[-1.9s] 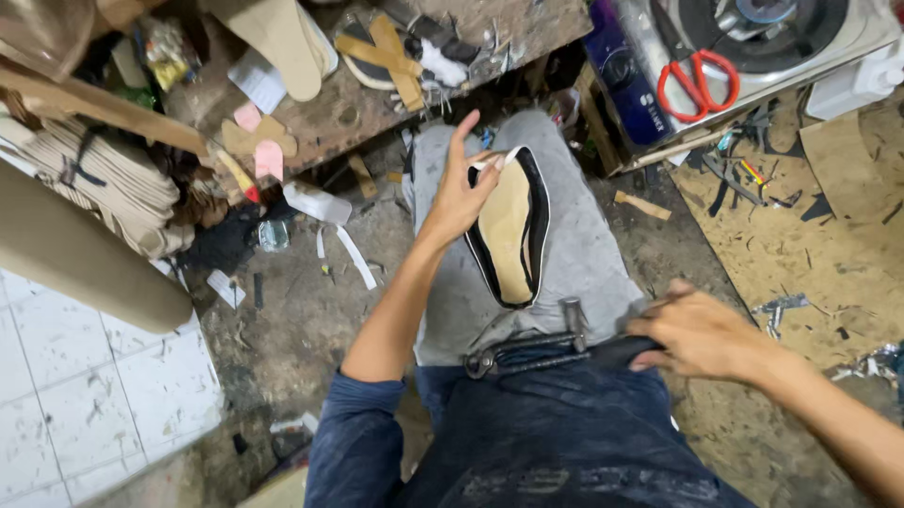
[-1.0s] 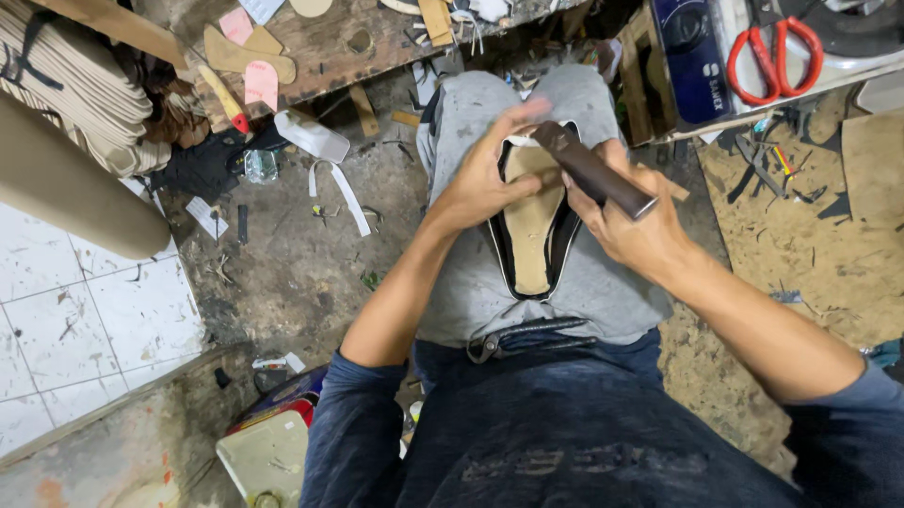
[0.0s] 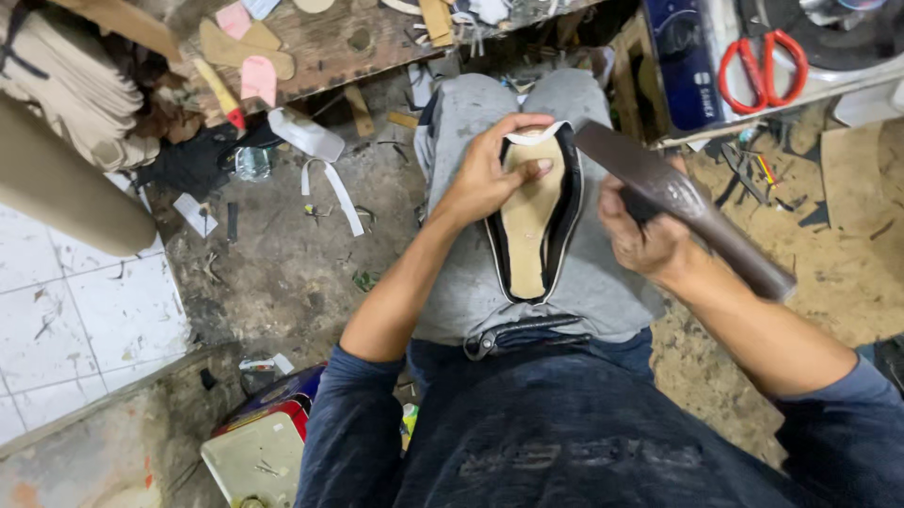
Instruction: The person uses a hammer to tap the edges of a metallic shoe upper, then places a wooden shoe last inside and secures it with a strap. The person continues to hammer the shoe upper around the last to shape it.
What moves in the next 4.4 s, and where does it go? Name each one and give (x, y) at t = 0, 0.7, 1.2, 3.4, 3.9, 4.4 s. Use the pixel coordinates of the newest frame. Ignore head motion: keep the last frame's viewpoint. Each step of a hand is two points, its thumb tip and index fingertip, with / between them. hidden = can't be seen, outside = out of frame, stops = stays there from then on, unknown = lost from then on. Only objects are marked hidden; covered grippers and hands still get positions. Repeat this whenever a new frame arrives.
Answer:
metallic gold shoe upper on wooden last: (533, 212) (527, 215) (531, 215) (458, 86) (488, 110) (525, 184)
black-handled cobbler's hammer: (664, 200) (606, 178) (610, 172) (608, 317) stops
left hand: (545, 169)/(547, 123) (538, 165)/(542, 119) (541, 163)/(540, 119) (411, 78)/(426, 52) (468, 141)/(454, 83) (515, 227)/(489, 144)
right hand: (585, 184)/(596, 158) (566, 183)/(581, 162) (561, 179)/(575, 148) unknown

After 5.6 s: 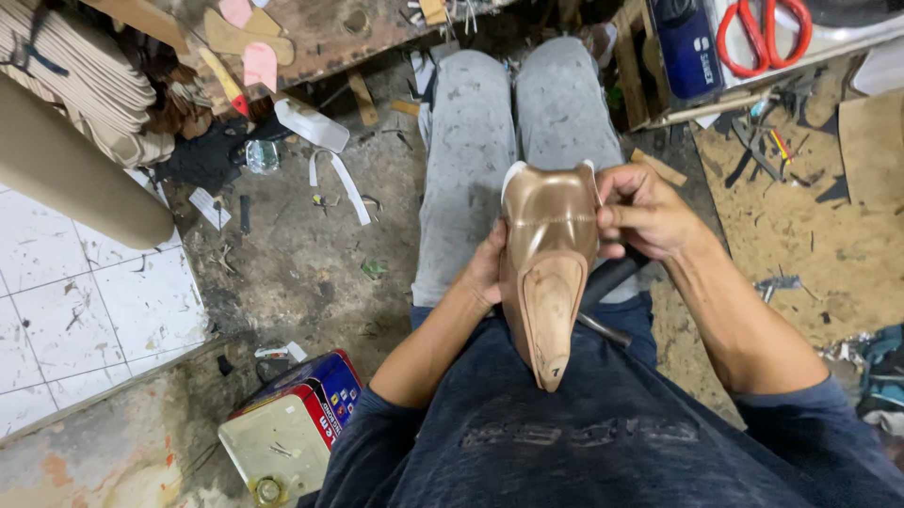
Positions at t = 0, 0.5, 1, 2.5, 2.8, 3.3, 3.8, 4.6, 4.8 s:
metallic gold shoe upper on wooden last: (548, 265) (559, 90) (524, 88) (526, 77) (520, 90) (522, 82) (520, 79) (506, 96) (519, 99)
metal lasting pincers: (512, 304) (512, 304) (495, 307) (589, 105) (596, 108) (658, 89) (596, 79) (518, 180) (520, 193)
left hand: (501, 223)/(554, 212) (556, 160)/(532, 80) (555, 87)/(551, 24) (547, 93)/(568, 36) (574, 66)/(579, 41) (564, 90)/(584, 30) (564, 80)/(580, 20) (446, 137)/(432, 102) (461, 163)/(454, 128)
right hand: (605, 217)/(609, 212) (537, 242)/(537, 236) (505, 325)/(495, 303) (573, 134)/(594, 125) (589, 142)/(604, 131) (630, 98)/(616, 89) (585, 91)/(579, 97) (512, 201)/(506, 184) (513, 214)/(507, 198)

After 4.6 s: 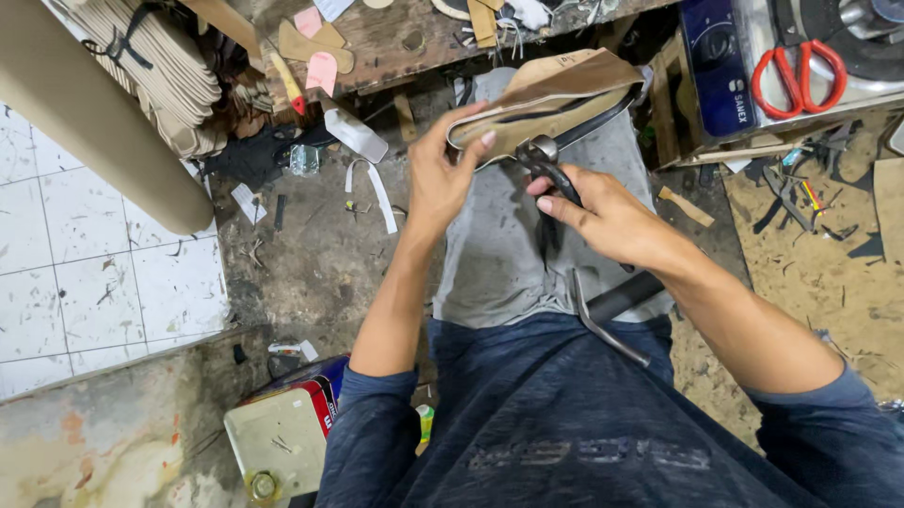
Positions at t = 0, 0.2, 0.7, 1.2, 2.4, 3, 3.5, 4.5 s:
metallic gold shoe upper on wooden last: (548, 107) (561, 108) (563, 100) (566, 97) (561, 90) (575, 108) (549, 118) (547, 88)
metal lasting pincers: (554, 181) (556, 190) (542, 172) (519, 154) (511, 146) (529, 300) stops
left hand: (487, 141)/(479, 108) (500, 164)/(498, 130) (495, 158)/(495, 121) (480, 135)/(482, 99) (496, 142)/(499, 87) (504, 175)/(507, 123) (488, 146)/(491, 127) (538, 159)/(529, 121)
right hand: (544, 205)/(540, 191) (545, 216)/(540, 202) (533, 189)/(553, 175) (514, 179)/(533, 168) (514, 168)/(526, 159) (598, 154)/(607, 124) (608, 148)/(610, 131) (583, 202)/(619, 142)

